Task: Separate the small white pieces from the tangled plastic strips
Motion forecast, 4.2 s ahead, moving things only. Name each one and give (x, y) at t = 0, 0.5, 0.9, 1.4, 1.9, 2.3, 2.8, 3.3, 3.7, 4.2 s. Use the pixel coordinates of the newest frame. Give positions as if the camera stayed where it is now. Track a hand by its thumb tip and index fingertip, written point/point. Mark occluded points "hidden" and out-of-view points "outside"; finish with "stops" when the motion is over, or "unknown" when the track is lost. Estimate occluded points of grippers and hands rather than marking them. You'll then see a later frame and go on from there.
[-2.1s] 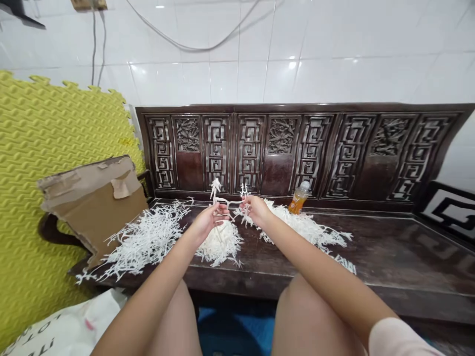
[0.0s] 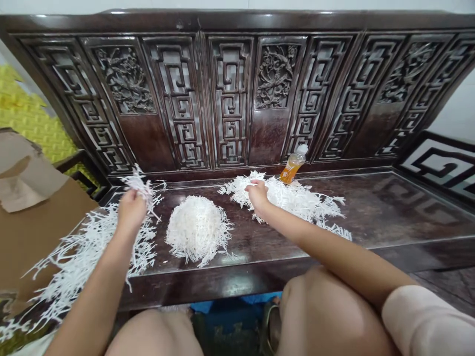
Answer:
white plastic strip with small leafy pieces: hidden (252, 185) (262, 161) (277, 127) (278, 119) (268, 142) (289, 109) (270, 132) (263, 138) (237, 163)

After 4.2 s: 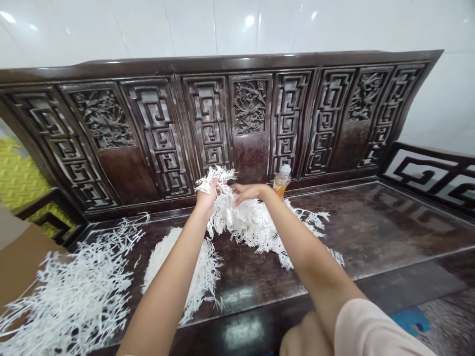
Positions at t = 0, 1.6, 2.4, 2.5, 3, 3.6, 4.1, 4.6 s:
white plastic strip with small leafy pieces: (217, 193) (91, 176) (214, 275) (218, 276) (217, 226) (224, 251) (211, 293) (213, 280)
left hand: (217, 178)/(219, 176) (63, 149)/(86, 154) (213, 247)/(215, 259) (214, 245)/(216, 254) (204, 232)/(204, 225) (212, 234)/(213, 229) (205, 257)/(211, 252) (191, 243)/(196, 252)

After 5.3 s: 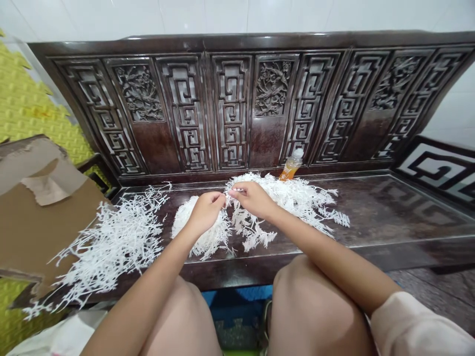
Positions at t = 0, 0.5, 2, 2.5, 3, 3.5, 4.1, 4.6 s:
white plastic strip with small leafy pieces: (243, 218) (246, 220) (242, 218) (239, 225) (244, 225) (243, 230) (243, 234) (241, 235)
left hand: (225, 197)/(225, 208) (224, 196)/(223, 205) (227, 193)/(230, 200) (227, 201)/(231, 208) (229, 200)/(229, 207) (231, 203)/(229, 216) (233, 203)/(235, 215) (233, 213)/(228, 223)
right hand: (229, 192)/(234, 200) (233, 190)/(235, 199) (230, 193)/(233, 200) (229, 199)/(234, 208) (230, 199)/(235, 209) (229, 211)/(226, 215) (232, 210)/(229, 218) (233, 212)/(233, 219)

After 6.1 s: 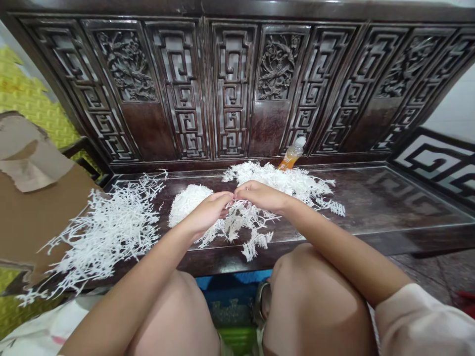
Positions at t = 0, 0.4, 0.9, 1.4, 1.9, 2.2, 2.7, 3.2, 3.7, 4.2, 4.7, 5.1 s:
white plastic strip with small leafy pieces: (245, 222) (245, 218) (243, 219) (249, 216) (248, 213) (264, 197) (243, 212) (242, 219) (245, 215) (252, 201) (238, 213) (239, 219)
left hand: (235, 196)/(233, 205) (219, 185)/(215, 194) (232, 188)/(233, 200) (233, 198)/(231, 207) (231, 195)/(224, 202) (198, 187)/(195, 195) (225, 193)/(232, 193) unknown
right hand: (235, 197)/(237, 205) (245, 177)/(245, 183) (236, 191)/(236, 198) (239, 187)/(247, 193) (243, 182)/(251, 187) (280, 166)/(281, 173) (236, 182)/(237, 190) (229, 185)/(231, 194) (229, 183)/(235, 190) (249, 168)/(251, 175) (233, 192)/(231, 190) (230, 195)/(231, 195)

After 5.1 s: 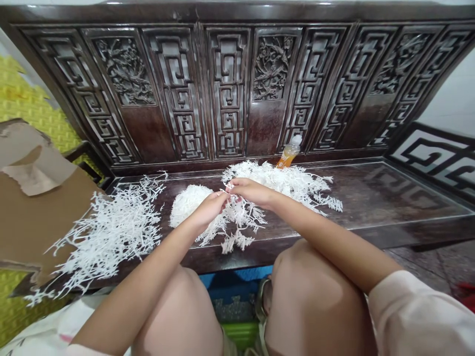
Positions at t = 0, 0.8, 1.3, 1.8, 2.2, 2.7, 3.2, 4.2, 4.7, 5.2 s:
white plastic strip with small leafy pieces: (237, 216) (255, 195) (239, 212) (239, 213) (242, 215) (239, 210) (237, 213) (252, 203) (238, 214) (239, 214)
left hand: (231, 195)/(228, 201) (208, 193)/(205, 201) (224, 194)/(228, 195) (235, 196)/(237, 202) (233, 198)/(231, 201) (232, 193)/(230, 201) (235, 195)/(233, 203) (230, 202)/(228, 210) (231, 194)/(232, 197) (239, 195)/(234, 196)
right hand: (228, 192)/(229, 193) (255, 161)/(255, 163) (232, 188)/(232, 188) (229, 187)/(230, 189) (226, 186)/(230, 189) (228, 186)/(232, 189) (228, 187)/(232, 190) (246, 169)/(249, 173) (226, 183)/(230, 187) (227, 181)/(232, 187)

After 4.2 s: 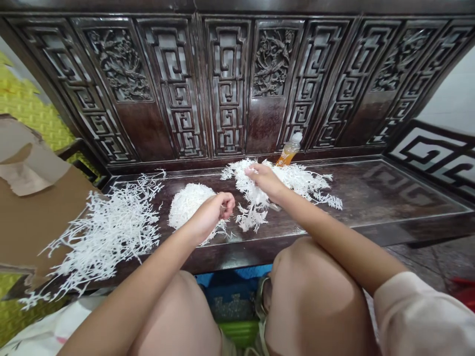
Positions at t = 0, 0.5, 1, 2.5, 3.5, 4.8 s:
white plastic strip with small leafy pieces: (252, 203) (238, 215) (240, 214) (242, 217) (258, 197) (248, 208)
left hand: (231, 203)/(229, 211) (231, 194)/(232, 197) (239, 195)/(234, 196) (228, 195)/(227, 198) (252, 218)/(250, 233) (190, 174)/(198, 176)
right hand: (246, 168)/(250, 172) (226, 183)/(230, 187) (227, 180)/(231, 187) (226, 187)/(232, 196) (259, 163)/(260, 172) (237, 175)/(236, 184)

